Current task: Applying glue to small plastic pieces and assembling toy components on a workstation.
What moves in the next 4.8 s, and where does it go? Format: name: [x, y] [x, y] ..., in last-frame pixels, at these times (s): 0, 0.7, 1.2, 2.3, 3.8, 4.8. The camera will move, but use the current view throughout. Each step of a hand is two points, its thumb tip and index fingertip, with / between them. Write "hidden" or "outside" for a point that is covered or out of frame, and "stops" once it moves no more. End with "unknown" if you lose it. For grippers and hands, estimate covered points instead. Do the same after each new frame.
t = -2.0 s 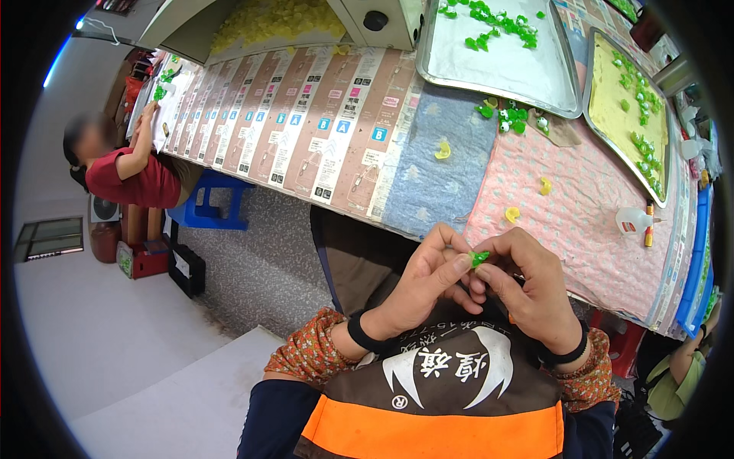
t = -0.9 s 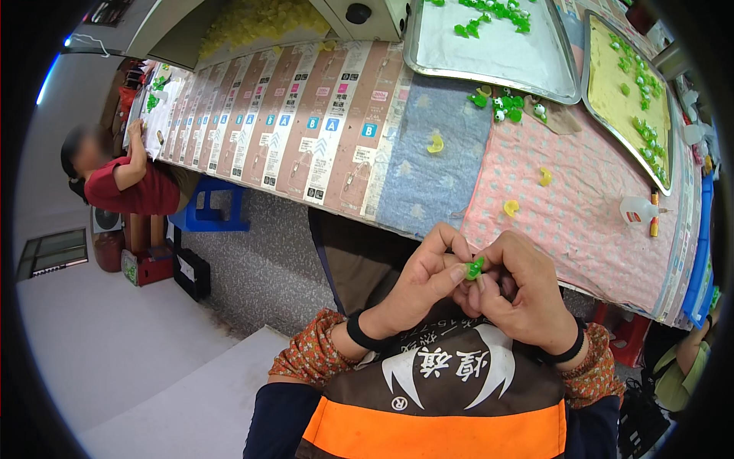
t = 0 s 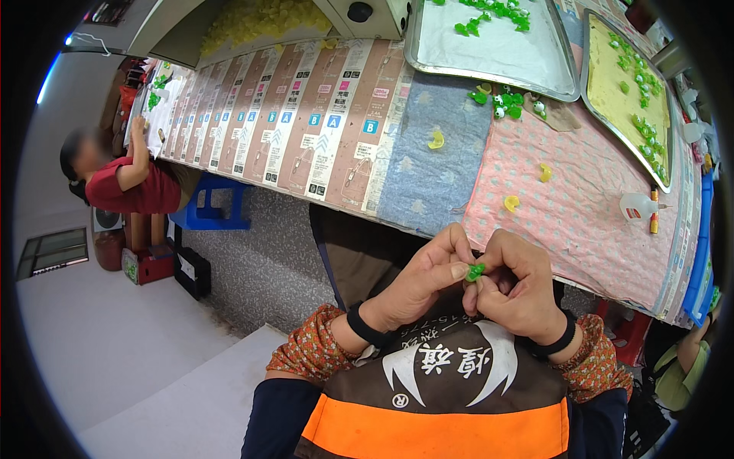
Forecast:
green toy figure with translucent yellow cap: [475, 272] [477, 273] [477, 274] [473, 261] [496, 240] [494, 241]
left hand: [467, 262]/[466, 257] [467, 265]/[464, 261] [466, 264]/[470, 255] [460, 264]/[463, 247] [491, 262]/[493, 228] [482, 252]/[482, 234]

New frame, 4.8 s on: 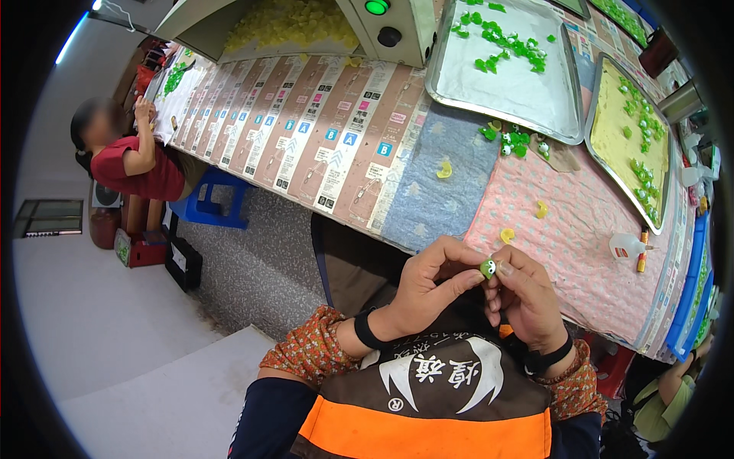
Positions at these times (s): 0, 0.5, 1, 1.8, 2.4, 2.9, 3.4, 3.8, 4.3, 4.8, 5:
green toy figure with translucent yellow cap: [487, 269] [487, 270] [481, 275] [476, 279] [475, 279] [671, 241] hidden hidden hidden hidden hidden
small white glue bottle: [625, 247] [625, 247] [625, 247] [625, 247] [625, 247] [625, 247] [625, 247] [626, 248] [627, 270] [600, 265] [614, 252]
left hand: [475, 277]/[477, 261] [476, 277]/[475, 266] [470, 283]/[478, 265] [464, 283]/[469, 267] [470, 285]/[471, 269] [470, 287]/[478, 269] [445, 215]/[451, 203] [493, 159]/[497, 144] [532, 217]/[542, 208] [542, 198]/[543, 189] [540, 195]/[544, 189]
right hand: [504, 262]/[495, 276] [500, 264]/[494, 281] [492, 281]/[497, 280] [488, 291]/[494, 277] [489, 291]/[494, 281] [666, 253]/[672, 249] [660, 222]/[661, 209] [619, 260]/[627, 233] [616, 274]/[621, 256] [580, 264]/[587, 245] [602, 244]/[602, 231]

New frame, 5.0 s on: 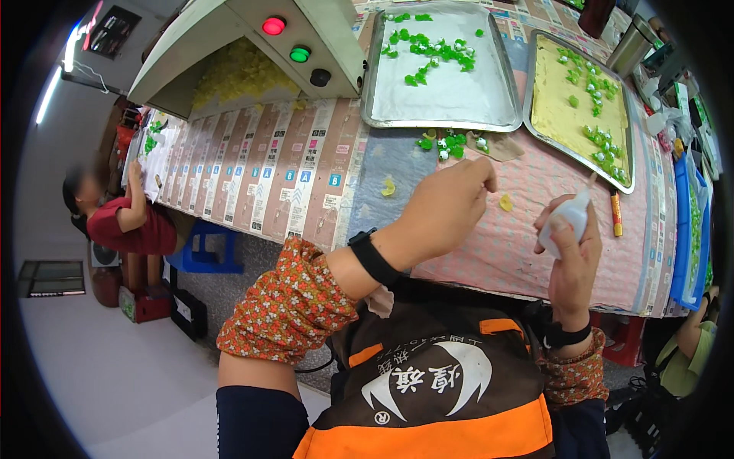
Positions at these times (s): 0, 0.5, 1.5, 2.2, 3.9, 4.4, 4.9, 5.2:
small white glue bottle: [564, 225] [561, 229] [481, 254] [475, 264] [472, 318] [467, 315] [508, 273] [475, 271]
translucent yellow plastic cap: [506, 203] [489, 224] [452, 266] [446, 275] [432, 285] [436, 300] [398, 292] [409, 283]
left hand: [483, 189]/[486, 182] [508, 207]/[509, 197] [449, 276]/[459, 255] [434, 278]/[446, 261] [417, 290]/[435, 270] [418, 291]/[436, 277] [380, 248]/[408, 238] [393, 235]/[418, 226]
right hand: [554, 220]/[554, 207] [547, 227]/[554, 215] [461, 263]/[474, 245] [454, 272]/[471, 255] [469, 330]/[474, 303] [464, 326]/[469, 301] [514, 282]/[513, 249] [460, 286]/[476, 254]

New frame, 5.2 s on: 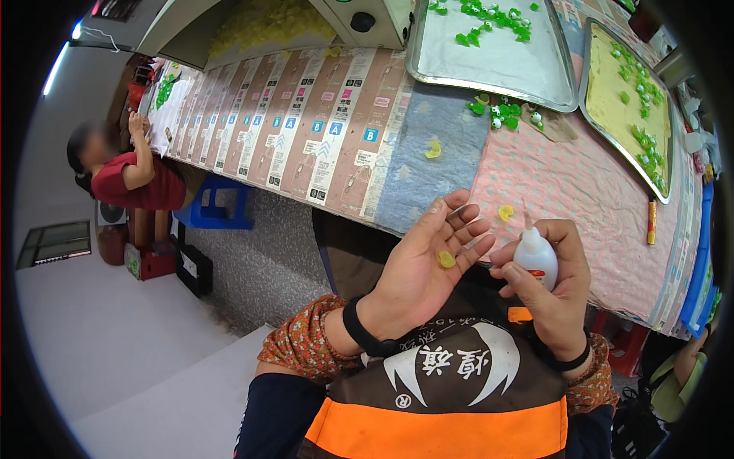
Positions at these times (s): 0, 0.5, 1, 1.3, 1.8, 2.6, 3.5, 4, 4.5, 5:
small white glue bottle: [534, 259] [503, 254] [501, 253] [514, 243] [530, 235] [539, 273] [518, 301] [530, 301] [524, 297] [531, 298]
translucent yellow plastic cap: [446, 259] [469, 259] [469, 262] [479, 257] [492, 255] [465, 241] [469, 252] [467, 249] [470, 251] [464, 244]
left hand: [437, 204]/[464, 197] [446, 204]/[486, 190] [441, 202]/[478, 184] [441, 197]/[474, 186] [483, 257]/[497, 241] [449, 240]/[472, 233] [454, 253]/[472, 241] [455, 256]/[469, 240] [459, 257]/[471, 240] [447, 243]/[473, 237]
right hand: [507, 271]/[528, 239] [469, 270]/[496, 229] [476, 267]/[497, 233] [485, 258]/[508, 222] [505, 245]/[522, 219] [521, 286]/[538, 242] [496, 310]/[515, 273] [511, 305]/[530, 276] [505, 302]/[522, 270] [509, 303]/[527, 274]

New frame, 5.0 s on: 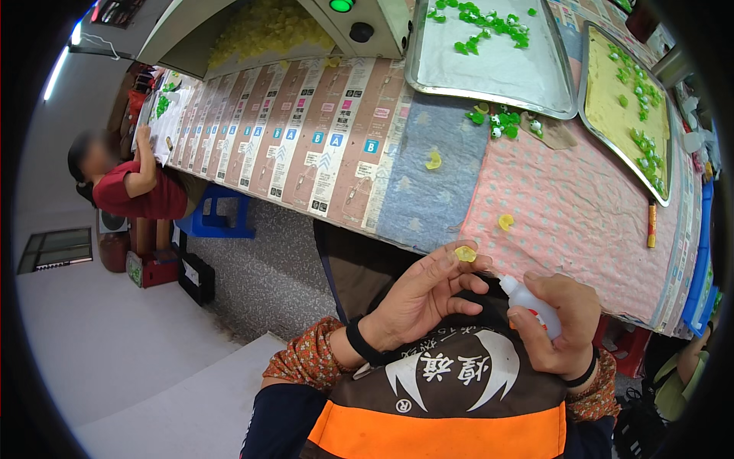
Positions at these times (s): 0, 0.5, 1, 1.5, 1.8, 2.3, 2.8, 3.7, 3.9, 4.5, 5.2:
small white glue bottle: [531, 306] [525, 307] [513, 308] [514, 307] [513, 306] [507, 309] [523, 309] [501, 307] stops
translucent yellow plastic cap: [464, 254] [468, 258] [469, 261] [470, 263] [469, 262] [466, 260] [461, 254] [450, 244] [450, 244] [457, 244] [452, 241]
left hand: [448, 254]/[474, 247] [450, 256]/[477, 252] [453, 264]/[474, 251] [458, 267]/[473, 253] [459, 266]/[470, 252] [452, 262]/[469, 248] [450, 259]/[464, 241] [437, 252]/[459, 231] stops
right hand: [509, 312]/[527, 283] [506, 313]/[524, 284] [491, 315]/[510, 284] [494, 310]/[512, 282] [495, 311]/[511, 281] [491, 314]/[506, 283] [498, 315]/[519, 284] [480, 314]/[500, 282] [481, 312]/[502, 280] [486, 305]/[505, 273] [485, 305]/[503, 272]

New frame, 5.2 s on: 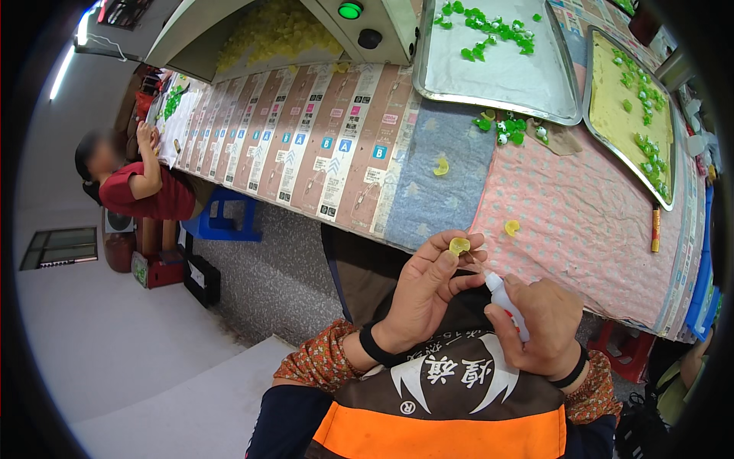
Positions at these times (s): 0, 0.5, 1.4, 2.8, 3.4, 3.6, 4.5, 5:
small white glue bottle: [507, 306] [515, 306] [625, 226] stops
translucent yellow plastic cap: [459, 246] [462, 249] [459, 253] [450, 244] [467, 253] [471, 257] [476, 265] [478, 268]
green toy figure with white face: [502, 138] [502, 138] [502, 138] hidden [465, 261] [469, 263] [476, 267] [479, 270]
left hand: [450, 255]/[463, 234] [450, 258]/[464, 236] [443, 255]/[467, 245] [435, 249]/[457, 234] [456, 261]/[466, 239] [462, 268]/[468, 242] [470, 283]/[474, 253] [468, 283]/[472, 256]
right hand: [491, 309]/[509, 277] [496, 312]/[512, 278] [651, 234]/[666, 212] [517, 162]/[512, 154] [483, 276]/[482, 267] [484, 278]/[483, 270] [489, 282]/[485, 271] [489, 286]/[490, 276]

